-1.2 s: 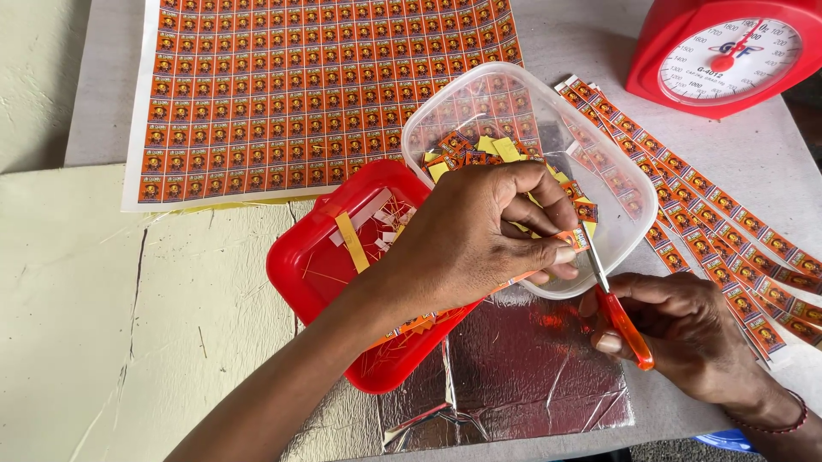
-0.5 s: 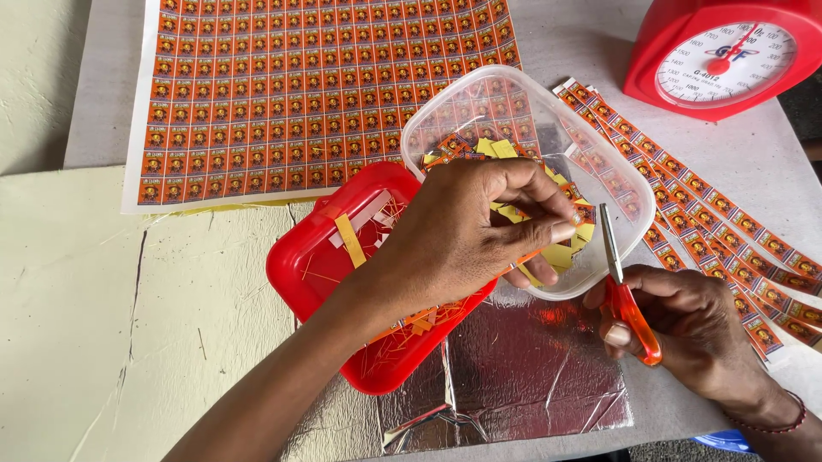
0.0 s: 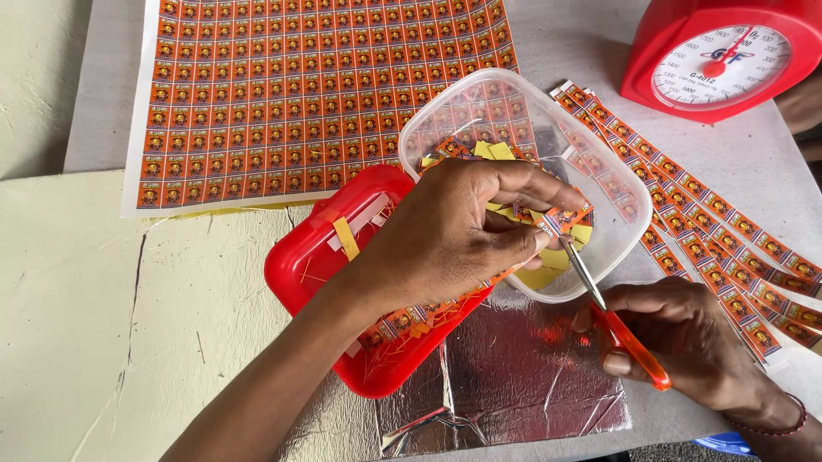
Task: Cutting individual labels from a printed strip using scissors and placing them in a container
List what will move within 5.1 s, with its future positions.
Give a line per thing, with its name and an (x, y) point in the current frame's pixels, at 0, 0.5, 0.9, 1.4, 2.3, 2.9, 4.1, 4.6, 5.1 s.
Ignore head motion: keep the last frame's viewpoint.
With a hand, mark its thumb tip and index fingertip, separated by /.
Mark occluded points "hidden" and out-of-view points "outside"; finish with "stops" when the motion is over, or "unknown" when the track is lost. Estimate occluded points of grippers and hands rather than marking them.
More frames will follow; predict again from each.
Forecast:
orange-handled scissors: (606, 314) (600, 316) (598, 315) (597, 315) (600, 315) (599, 316) (597, 315) (597, 314) (642, 297)
strip of orange printed labels: (460, 298) (460, 302) (457, 302) (456, 302) (464, 307) (467, 308) (467, 313) (469, 313) (459, 305)
left hand: (535, 233)/(583, 212) (535, 254)/(588, 233) (530, 253)/(584, 227) (531, 252)/(584, 227) (544, 262)/(591, 234) (539, 261)/(593, 240) (542, 268)/(596, 243) (546, 272)/(599, 245) (546, 253)/(584, 208)
right hand: (601, 363)/(574, 331) (590, 367)/(574, 333) (589, 365)/(572, 333) (589, 367)/(573, 332) (594, 368)/(574, 330) (593, 368)/(577, 334) (588, 365)/(572, 330) (587, 364)/(573, 333) (616, 337)/(610, 312)

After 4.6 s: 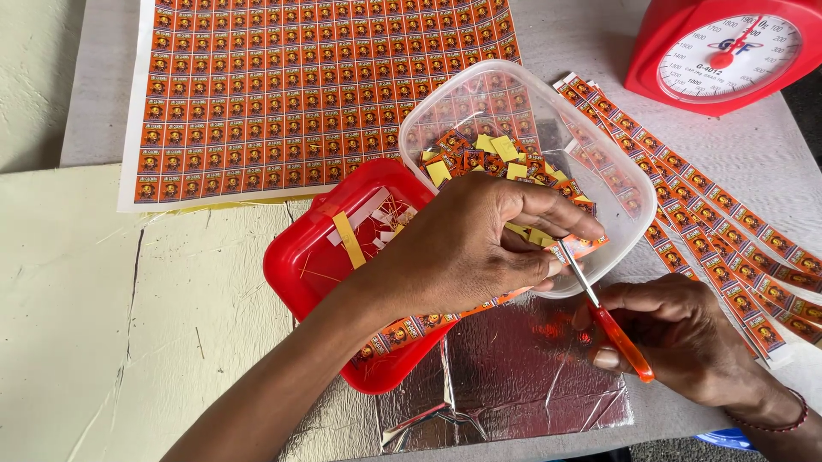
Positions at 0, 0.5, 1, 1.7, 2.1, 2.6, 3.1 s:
orange-handled scissors: (600, 309) (646, 292) (647, 286) (577, 339) (512, 353) (507, 345) (491, 350)
strip of orange printed labels: (470, 309) (460, 300) (465, 299) (305, 343) (327, 357) (319, 365) (317, 367)
left hand: (549, 267)/(604, 239) (549, 248)/(588, 202) (550, 239)/(569, 196) (403, 261)/(404, 251) (412, 296)/(418, 279) (407, 306)/(405, 264) (399, 310)/(406, 240)
right hand: (589, 360)/(575, 328) (619, 333)/(613, 308) (620, 325)/(610, 302) (561, 399)/(544, 361) (507, 410)/(481, 348) (501, 402)/(483, 365) (489, 410)/(471, 368)

